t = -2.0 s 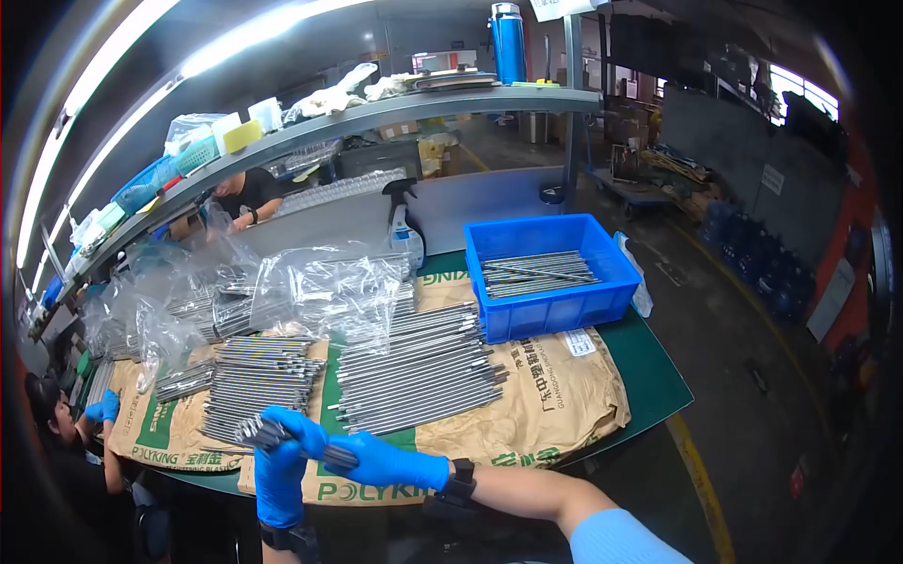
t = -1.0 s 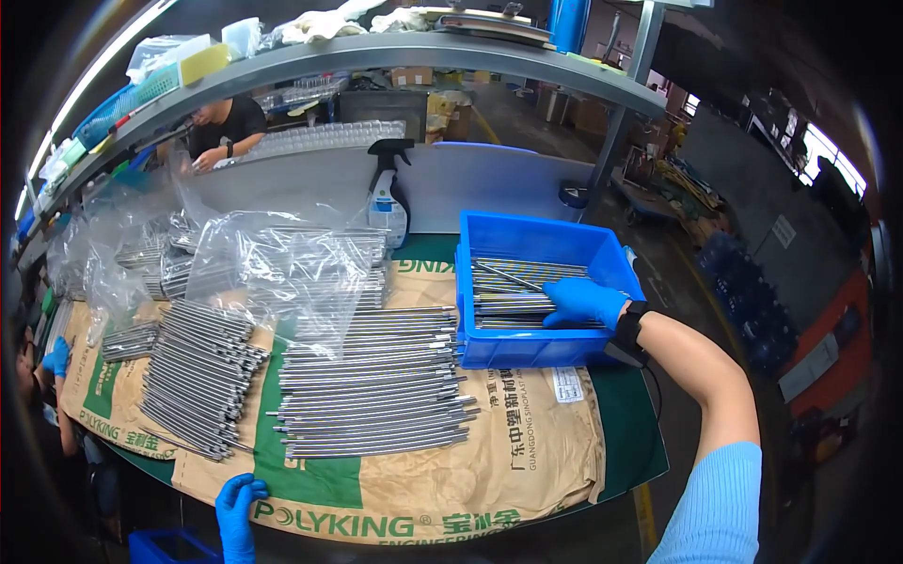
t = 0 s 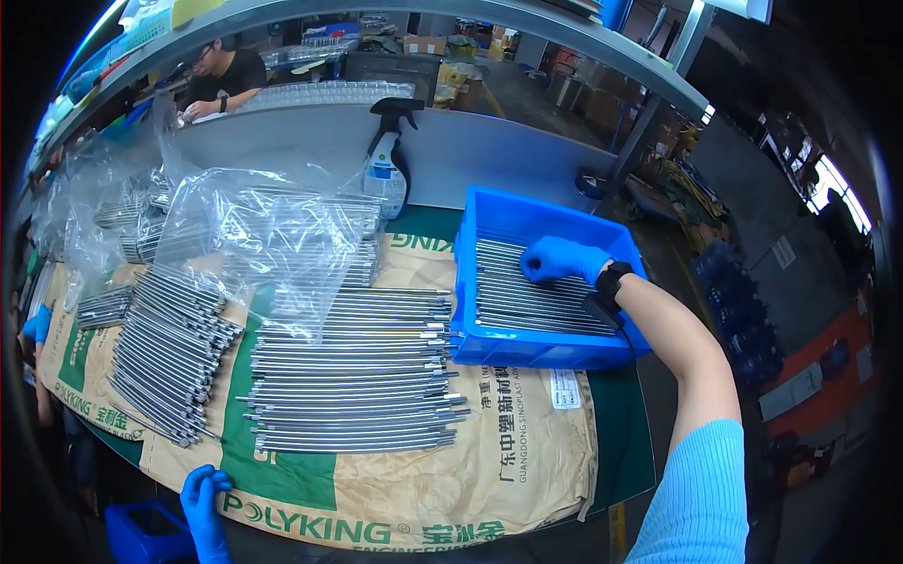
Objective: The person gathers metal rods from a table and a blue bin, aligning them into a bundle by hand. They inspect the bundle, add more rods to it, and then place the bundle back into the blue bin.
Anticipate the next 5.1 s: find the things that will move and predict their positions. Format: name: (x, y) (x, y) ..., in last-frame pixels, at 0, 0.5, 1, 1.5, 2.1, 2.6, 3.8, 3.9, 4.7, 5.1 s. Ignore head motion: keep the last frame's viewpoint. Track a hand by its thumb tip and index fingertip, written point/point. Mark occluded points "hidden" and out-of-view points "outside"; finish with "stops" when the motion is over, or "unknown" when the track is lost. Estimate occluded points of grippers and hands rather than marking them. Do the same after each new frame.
bundle of metal rods: hidden hidden hidden hidden hidden (357, 424) (330, 450) (305, 474) (331, 449) (328, 426)
left hand: (208, 479)/(210, 468) (204, 462)/(208, 450) (460, 489)/(474, 456) (456, 545)/(466, 515) (214, 387)/(245, 374) (348, 434)/(334, 394) (306, 479)/(333, 463) (267, 444)/(290, 432) (345, 478)/(320, 452) (351, 459)/(338, 440)
right hand: (532, 279)/(532, 276) (540, 184)/(525, 186) (333, 246)/(322, 245) (293, 285)/(295, 273) (335, 387)/(322, 382) (415, 433)/(418, 396) (405, 485)/(399, 461) (387, 513)/(379, 483) (321, 481)/(320, 436) (331, 484)/(333, 445)

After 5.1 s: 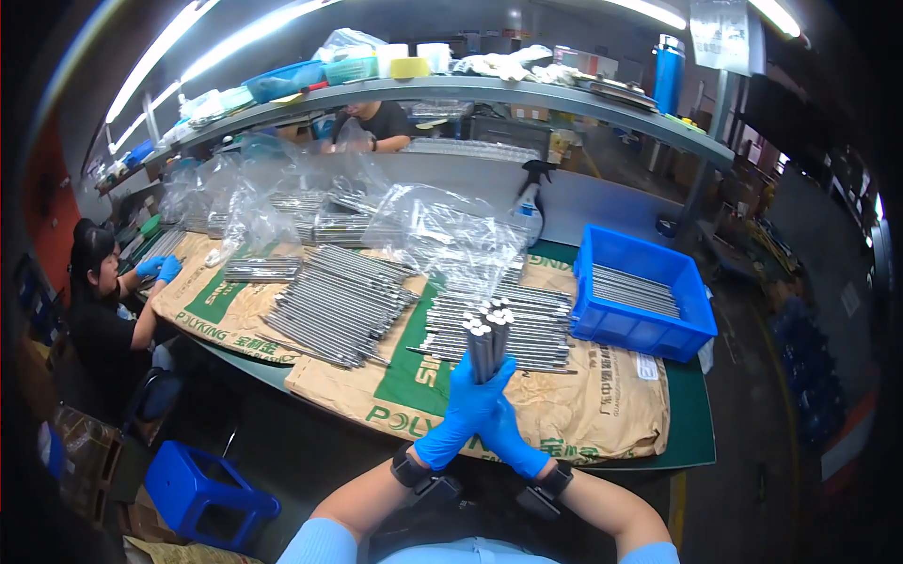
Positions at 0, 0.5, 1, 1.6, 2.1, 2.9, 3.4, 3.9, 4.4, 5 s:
bundle of metal rods: (487, 352) (466, 402) (482, 456) (475, 458) stops
left hand: (507, 365)/(499, 353) (479, 385)/(478, 392) (499, 479)/(506, 476) (481, 479)/(494, 476) (475, 479)/(483, 475) (469, 485)/(477, 474) (470, 487)/(479, 476) stops
right hand: (468, 411)/(478, 380) (483, 471)/(473, 463) (477, 513)/(468, 515) (482, 506)/(459, 513) (482, 509)/(464, 514) (482, 523)/(469, 514) stops

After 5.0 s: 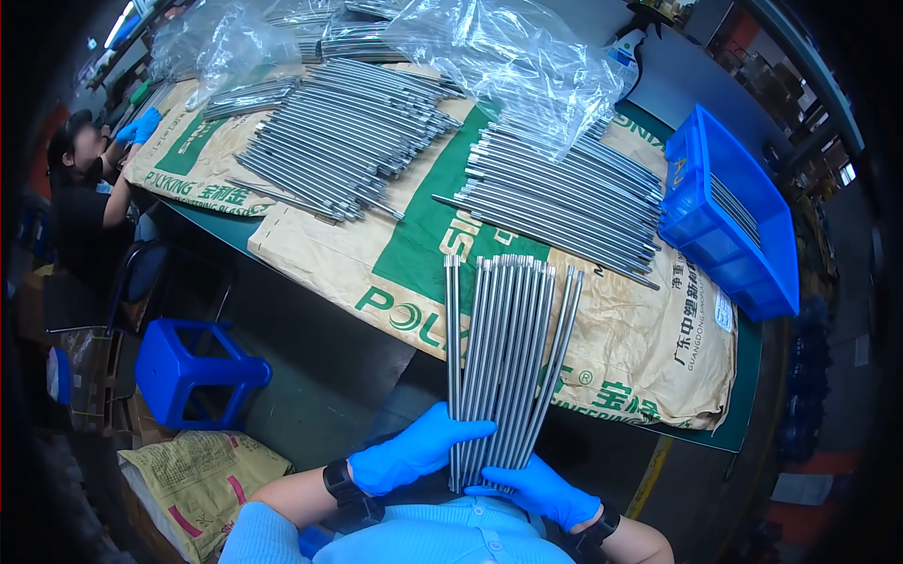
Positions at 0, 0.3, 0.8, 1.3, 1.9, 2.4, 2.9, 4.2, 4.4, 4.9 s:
left hand: (491, 428)/(500, 404) (491, 425)/(502, 405) (486, 429)/(498, 409) (485, 428)/(496, 407) (487, 429)/(495, 410) (488, 426)/(495, 408) (489, 425)/(498, 407) (507, 411)/(516, 399) (506, 408)/(514, 398) (486, 444)/(491, 434)
right hand: (487, 471)/(474, 450) (488, 471)/(474, 451) (499, 480)/(480, 464) (498, 480)/(482, 468) (496, 484)/(482, 473) (495, 475)/(481, 461) (497, 474)/(482, 462) (503, 463)/(463, 450) (505, 461)/(465, 448) (487, 466)/(459, 444)

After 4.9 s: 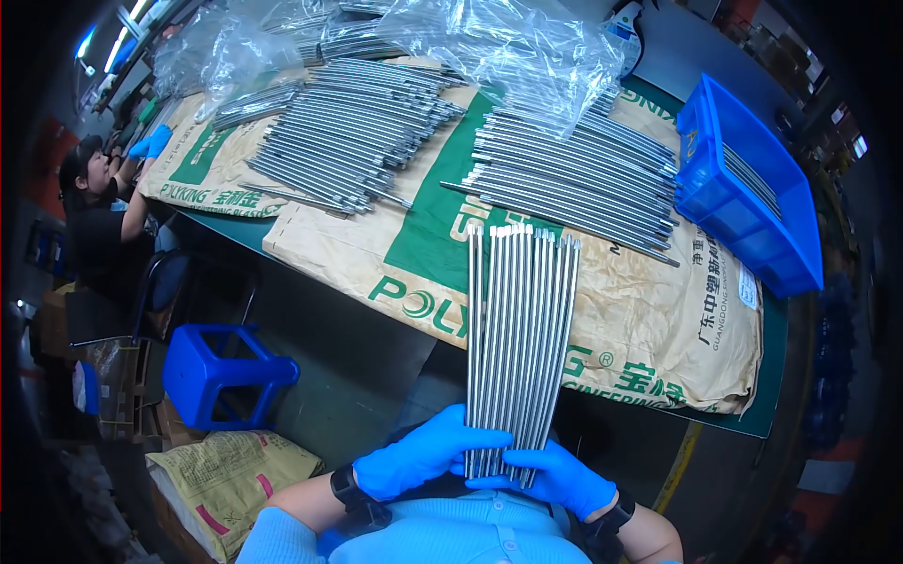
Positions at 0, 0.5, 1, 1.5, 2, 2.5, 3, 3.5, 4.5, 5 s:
left hand: (506, 433)/(513, 422) (489, 422)/(506, 408) (500, 417)/(509, 404) (488, 415)/(502, 402) (501, 423)/(508, 401) (495, 424)/(506, 400) (482, 405)/(499, 396) (496, 415)/(502, 392) stops
right hand: (507, 456)/(480, 433) (510, 455)/(486, 426) (509, 461)/(491, 428) (516, 459)/(503, 437) (523, 459)/(511, 439) (525, 454)/(517, 430) (513, 451)/(506, 430) (509, 452)/(511, 428) stops

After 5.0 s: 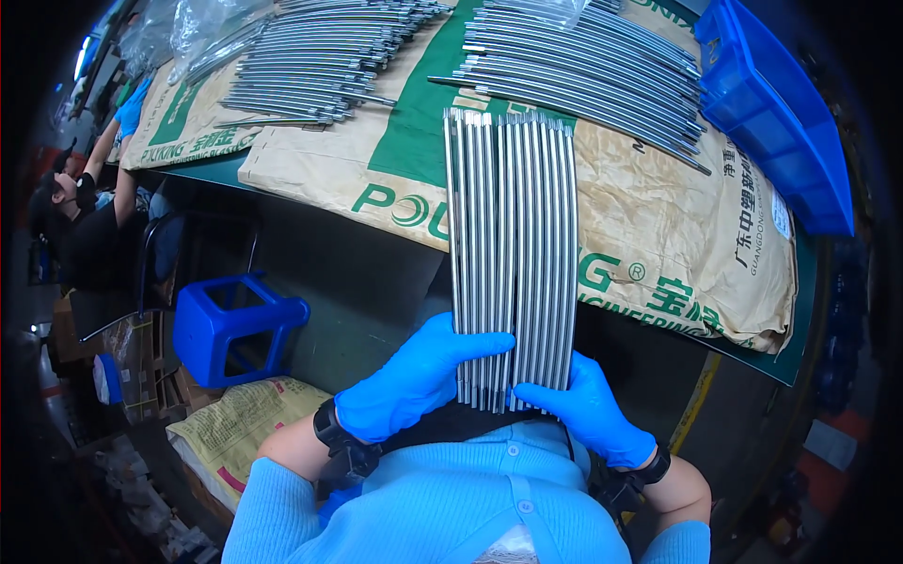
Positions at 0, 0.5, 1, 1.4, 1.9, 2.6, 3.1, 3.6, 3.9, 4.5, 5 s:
right hand: (521, 388)/(521, 361) (522, 387)/(520, 362) (522, 390)/(522, 358) (523, 390)/(524, 357) (529, 390)/(528, 357) (528, 390)/(523, 372) (527, 390)/(524, 370) (545, 392)/(534, 370) (541, 391)/(534, 366) (543, 386)/(509, 352) (489, 419)/(463, 396)

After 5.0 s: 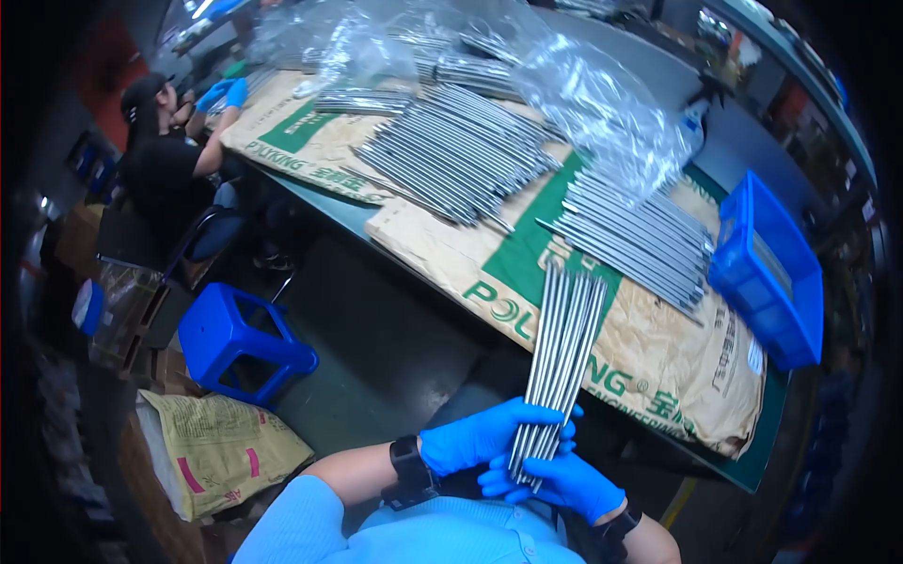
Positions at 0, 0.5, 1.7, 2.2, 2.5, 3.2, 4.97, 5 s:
bundle of metal rods: (559, 372) (510, 388) (608, 269) (537, 271) (520, 276) (565, 255) (621, 255) (624, 256)
left hand: (558, 408)/(578, 408) (510, 397)/(532, 418) (668, 278)/(686, 226) (586, 267)/(606, 225) (548, 273)/(579, 220) (624, 249)/(646, 203) (659, 305)/(657, 286) (659, 301)/(657, 283)
right hand: (520, 472)/(493, 458) (507, 386)/(480, 355) (557, 333)/(560, 323) (544, 334)/(549, 321) (541, 337)/(547, 320) (549, 329)/(554, 318) (559, 326)/(562, 321) (559, 326)/(562, 322)

